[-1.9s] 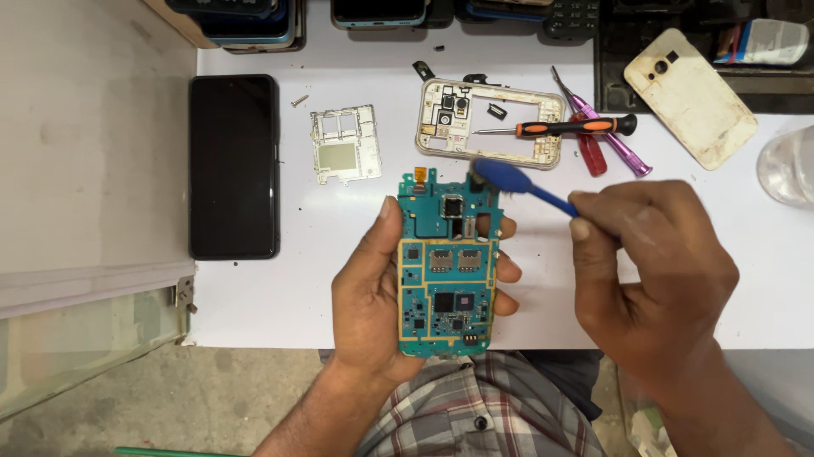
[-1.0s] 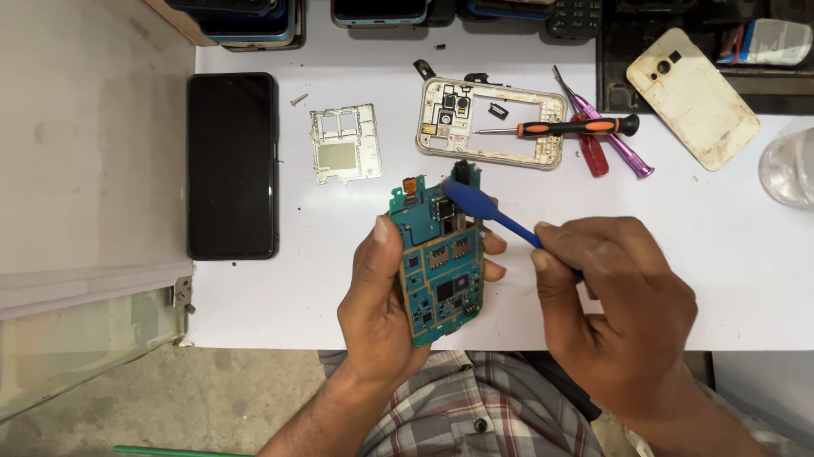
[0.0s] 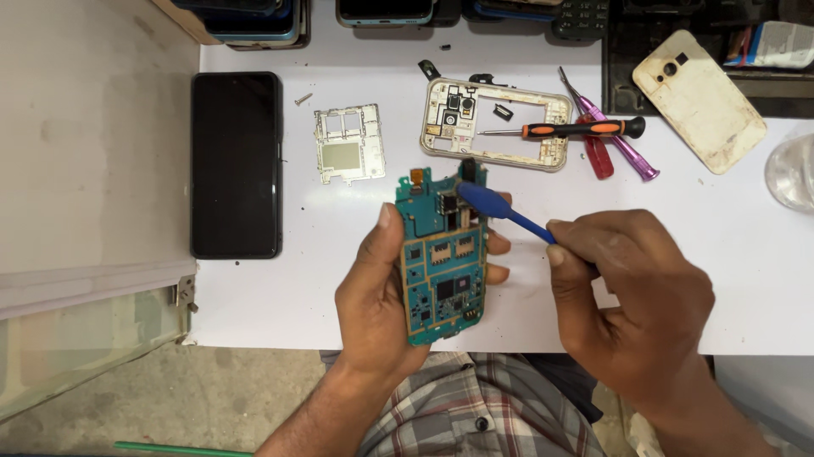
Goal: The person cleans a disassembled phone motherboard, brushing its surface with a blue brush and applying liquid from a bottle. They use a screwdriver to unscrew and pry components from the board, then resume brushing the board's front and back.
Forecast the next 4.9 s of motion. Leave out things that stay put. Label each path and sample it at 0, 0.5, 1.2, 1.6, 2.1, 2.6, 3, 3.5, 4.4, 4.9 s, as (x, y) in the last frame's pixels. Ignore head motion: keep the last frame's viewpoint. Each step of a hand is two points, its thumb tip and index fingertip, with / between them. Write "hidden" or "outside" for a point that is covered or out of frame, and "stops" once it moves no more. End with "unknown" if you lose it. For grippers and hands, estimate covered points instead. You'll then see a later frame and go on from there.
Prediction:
teal phone motherboard: (443, 256) (436, 248) (452, 252) (434, 239) (440, 239) (428, 233) (408, 225) (422, 233) stops
blue brush: (520, 220) (482, 261) (481, 230) (457, 294) (463, 298) (475, 274) (458, 318) (497, 256) (503, 256) (469, 288)
left hand: (378, 207)/(468, 197) (376, 204)/(458, 180) (407, 200)/(481, 189) (382, 182)/(461, 173) (376, 173)/(468, 168) (363, 171)/(453, 160) (339, 166)/(433, 151) (353, 169)/(442, 157) (354, 170)/(444, 158) (360, 175)/(446, 166)
right hand: (557, 241)/(558, 227) (520, 276)/(519, 258) (519, 243)/(520, 229) (495, 299)/(485, 285) (503, 302)/(496, 291) (513, 276)/(514, 274) (494, 320)/(496, 310) (532, 267)/(532, 258) (532, 265)/(533, 258) (502, 293)/(501, 283)

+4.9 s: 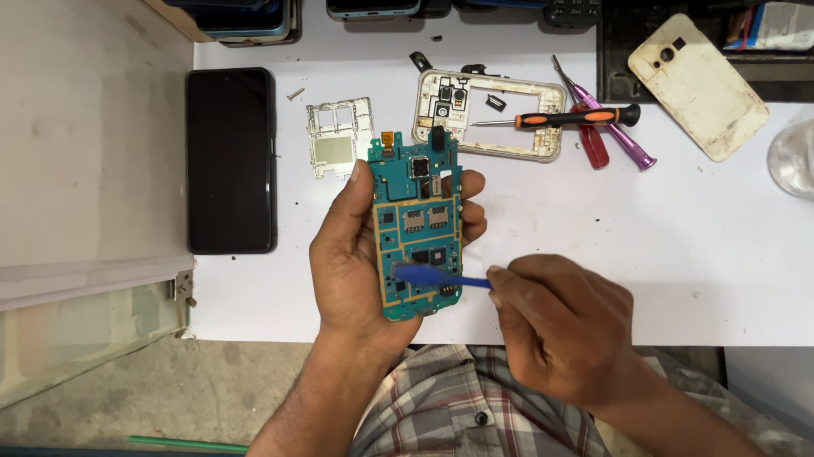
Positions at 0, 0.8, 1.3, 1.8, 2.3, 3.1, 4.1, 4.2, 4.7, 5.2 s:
teal phone motherboard: (416, 227) (410, 227) (425, 233) (396, 216) (392, 213) (388, 208) (430, 241) (437, 244) (431, 245) (450, 251)
blue brush: (464, 281) (462, 288) (449, 262) (467, 306) (471, 305) (529, 286) (518, 254) (520, 238) (514, 209) (504, 203)
left hand: (352, 169)/(438, 158) (339, 172)/(429, 156) (359, 172)/(445, 162) (319, 167)/(407, 141) (313, 166)/(400, 139) (306, 164)/(391, 130) (359, 183)/(444, 164) (370, 189)/(452, 168) (363, 195)/(460, 195) (391, 198)/(476, 210)
right hand: (497, 285)/(496, 274) (492, 288)/(495, 278) (489, 266)/(486, 257) (497, 306)/(498, 294) (501, 306)/(504, 296) (549, 289)/(554, 284) (548, 271)/(550, 261) (551, 258)/(553, 248) (550, 232)/(547, 221) (540, 231)/(539, 219)

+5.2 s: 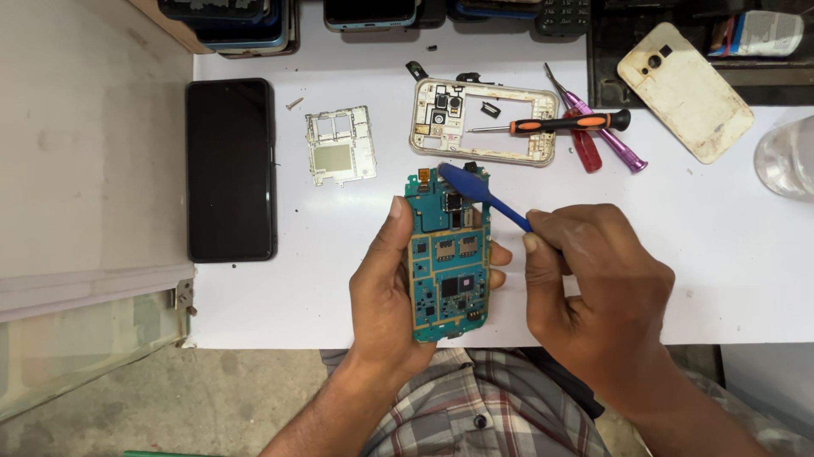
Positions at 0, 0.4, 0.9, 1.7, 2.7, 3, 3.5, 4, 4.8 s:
teal phone motherboard: (449, 255) (455, 264) (462, 271) (444, 272) (440, 260) (423, 263) (388, 303) (344, 323) (374, 190)
blue brush: (501, 207) (518, 211) (514, 213) (544, 203) (516, 257) (492, 316) (472, 400) (467, 390) (478, 283)
left hand: (390, 204)/(473, 214) (398, 205)/(481, 212) (419, 214)/(492, 223) (388, 208)/(479, 215) (379, 197)/(459, 196) (354, 206)/(444, 193) (299, 268)/(397, 223) (241, 314)/(345, 237) (267, 170)/(381, 98)
right hand: (537, 234)/(536, 222) (561, 220)/(559, 208) (561, 213)/(557, 199) (583, 213)/(580, 204) (550, 267)/(546, 255) (528, 312)/(525, 304) (511, 391)/(509, 384) (499, 390)/(493, 381) (510, 287)/(507, 280)

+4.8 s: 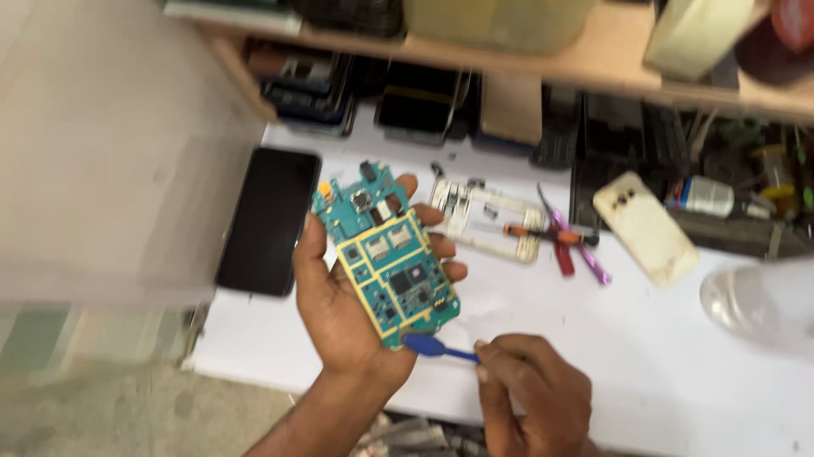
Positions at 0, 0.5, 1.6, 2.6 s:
teal phone motherboard: (388, 256) (409, 219) hidden hidden
left hand: (307, 224)/(408, 187) (336, 180)/(439, 166) unknown
right hand: (487, 364)/(485, 356) (469, 341)/(475, 324) unknown

